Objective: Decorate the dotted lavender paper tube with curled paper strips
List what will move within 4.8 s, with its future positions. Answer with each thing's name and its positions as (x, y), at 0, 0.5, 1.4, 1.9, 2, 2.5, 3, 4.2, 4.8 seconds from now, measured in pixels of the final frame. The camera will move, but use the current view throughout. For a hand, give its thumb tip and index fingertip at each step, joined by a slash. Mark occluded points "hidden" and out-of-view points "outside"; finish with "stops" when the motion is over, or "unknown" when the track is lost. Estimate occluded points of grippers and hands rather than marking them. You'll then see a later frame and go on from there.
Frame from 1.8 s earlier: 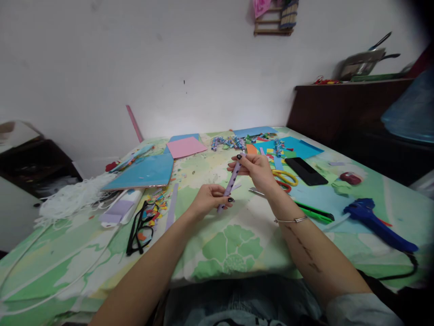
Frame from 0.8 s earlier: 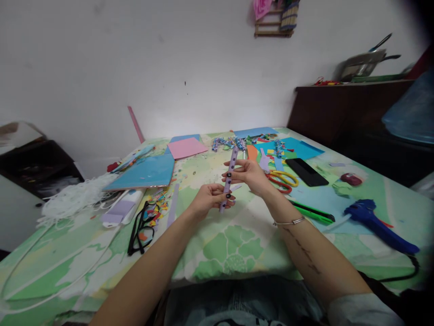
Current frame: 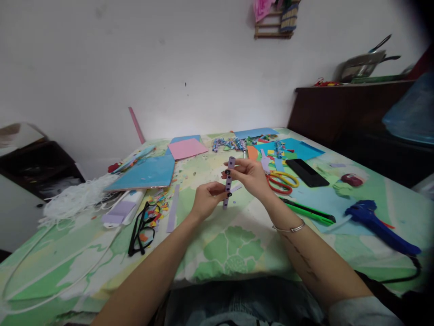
dotted lavender paper tube: (229, 181) (230, 184) (218, 174) (193, 163) (192, 164) (194, 172) (216, 176) (217, 189) (214, 187)
left hand: (232, 194)/(228, 191) (234, 196)/(229, 192) (224, 187)/(222, 183) (206, 173)/(205, 168) (206, 173)/(205, 168) (202, 170)/(200, 164) (221, 182)/(219, 176) (222, 182)/(227, 190) (216, 176)/(219, 179)
right hand: (227, 170)/(225, 164) (233, 164)/(227, 161) (229, 165)/(223, 164) (216, 184)/(211, 180) (217, 184)/(212, 181) (215, 188)/(214, 190) (221, 173)/(220, 163) (229, 167)/(221, 167) (224, 168)/(221, 165)

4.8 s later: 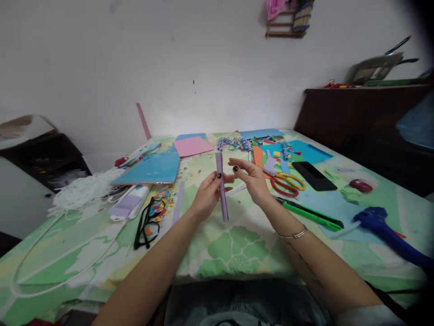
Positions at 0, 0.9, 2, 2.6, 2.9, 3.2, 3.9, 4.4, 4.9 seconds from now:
dotted lavender paper tube: (222, 186) (223, 179) (209, 170) (186, 161) (186, 161) (187, 161) (189, 163) (195, 165) (199, 167)
red and yellow scissors: (283, 182) (283, 182) (285, 168) (251, 193) (249, 194) (249, 195) (247, 197) stops
left hand: (224, 175)/(227, 178) (228, 183)/(227, 179) (213, 171)/(206, 165) (192, 163)/(185, 156) (193, 163)/(187, 154) (194, 164)/(189, 155) (195, 165)/(190, 159) (200, 167)/(196, 160) (205, 169)/(201, 162)
right hand: (232, 167)/(229, 164) (226, 177)/(226, 183) (276, 169)/(281, 157) (242, 202)/(239, 183) (240, 208)/(237, 185) (239, 208)/(236, 186) (238, 208)/(234, 187) (238, 206)/(234, 188) (241, 201)/(234, 188)

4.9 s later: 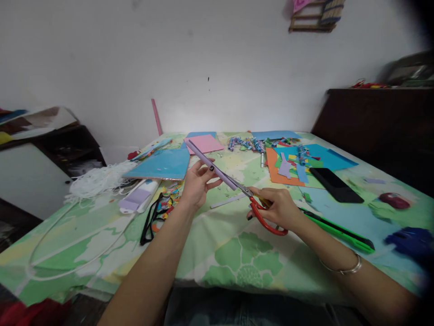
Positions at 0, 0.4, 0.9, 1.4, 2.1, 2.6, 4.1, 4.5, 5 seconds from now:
dotted lavender paper tube: (212, 166) (216, 168) (223, 171) (225, 174) (225, 171) (226, 171) (235, 174) (237, 176) (241, 178)
left hand: (218, 169)/(213, 161) (224, 171)/(220, 162) (229, 174)/(226, 164) (233, 177)/(229, 165) (232, 177)/(229, 163) (233, 177)/(230, 163) (245, 187)/(243, 173) (248, 190)/(246, 175) (251, 194)/(250, 178)
right hand: (253, 206)/(246, 192) (248, 210)/(245, 192) (245, 210)/(243, 192) (243, 211)/(243, 194) (242, 210)/(246, 185) (244, 209)/(245, 190) (244, 206)/(245, 188) (245, 205)/(246, 188) (247, 203)/(247, 186)

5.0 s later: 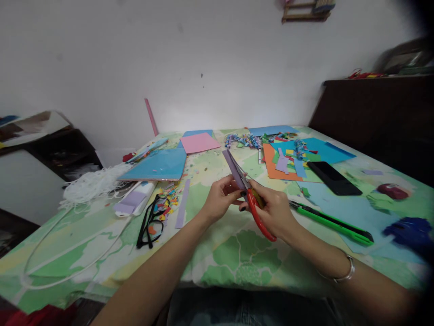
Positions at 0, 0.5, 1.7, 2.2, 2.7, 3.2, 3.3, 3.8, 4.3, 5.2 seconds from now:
dotted lavender paper tube: (236, 176) (238, 177) (235, 180) (233, 173) (234, 183) (234, 187) (234, 188) (229, 198) (233, 188) (242, 168)
red and yellow scissors: (253, 199) (254, 197) (256, 199) (260, 195) stops
left hand: (247, 191)/(246, 175) (250, 193)/(250, 178) (239, 184)/(239, 170) (242, 185)/(232, 181) (241, 184)/(236, 177) (241, 187)/(234, 180) (242, 187)/(235, 179) (229, 164)/(230, 163) (239, 163)/(237, 163) (251, 167)/(247, 168)
right hand: (243, 201)/(243, 184) (245, 199)/(244, 185) (253, 197)/(252, 187) (240, 201)/(236, 195) (234, 211)/(233, 211) (232, 216)/(231, 212) (232, 217)/(232, 213) (232, 224)/(230, 221) (232, 216)/(230, 213) (240, 187)/(239, 188)

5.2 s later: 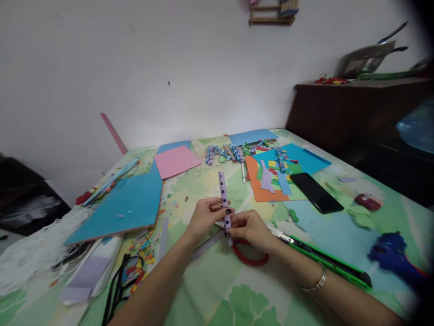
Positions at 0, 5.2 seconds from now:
dotted lavender paper tube: (226, 208) (239, 172)
left hand: (235, 211)/(231, 205) outside/(106, 315)
right hand: (225, 235)/(224, 231) (243, 241)/(234, 220)

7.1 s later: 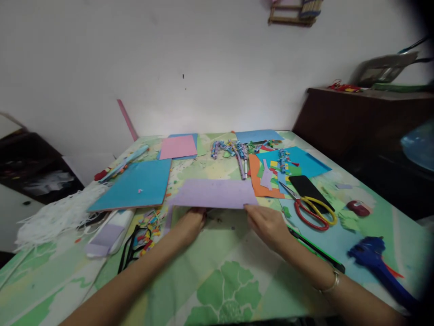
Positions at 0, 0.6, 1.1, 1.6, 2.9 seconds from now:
large lavender paper sheet: (214, 194) (303, 117) (313, 132) hidden (222, 202)
narrow lavender paper strip: hidden (220, 203) (192, 185) (143, 177) (128, 185)
green and black utility knife: (315, 250) (315, 250) (315, 250) (315, 250) (316, 204)
left hand: (204, 218)/(207, 212) (211, 212)/(209, 211) (184, 193)/(182, 197) (153, 191)/(149, 182) (181, 226)/(192, 221)
right hand: (251, 214)/(243, 208) (340, 171)/(343, 163) (344, 180)/(347, 172) unknown

